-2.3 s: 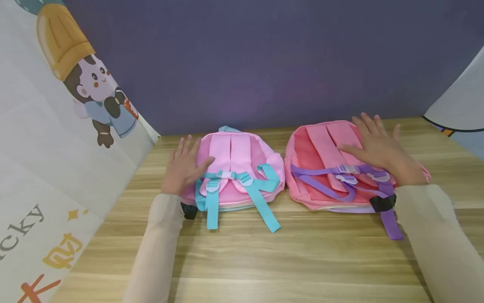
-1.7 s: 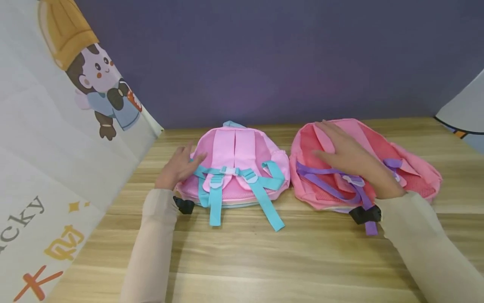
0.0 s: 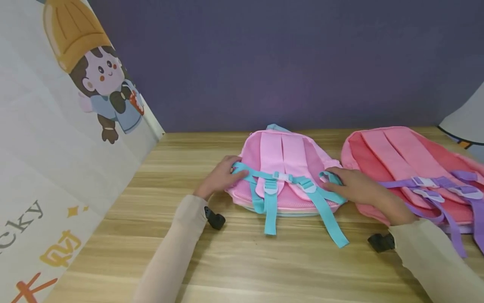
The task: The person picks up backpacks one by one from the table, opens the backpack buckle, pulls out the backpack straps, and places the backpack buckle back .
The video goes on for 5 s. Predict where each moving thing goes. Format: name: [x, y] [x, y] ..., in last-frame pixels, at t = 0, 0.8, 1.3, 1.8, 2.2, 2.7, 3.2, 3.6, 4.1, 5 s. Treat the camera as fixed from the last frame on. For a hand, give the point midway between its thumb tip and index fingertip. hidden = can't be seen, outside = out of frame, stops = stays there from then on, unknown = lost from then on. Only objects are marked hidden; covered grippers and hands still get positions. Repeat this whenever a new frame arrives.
left hand: [246, 166] [263, 160] [280, 174] [279, 180] [279, 183] [279, 182] [279, 180] stops
right hand: [326, 179] [305, 169] [288, 178] [288, 179] [288, 181] [287, 180] [288, 179] [290, 178] [289, 179] [281, 178]

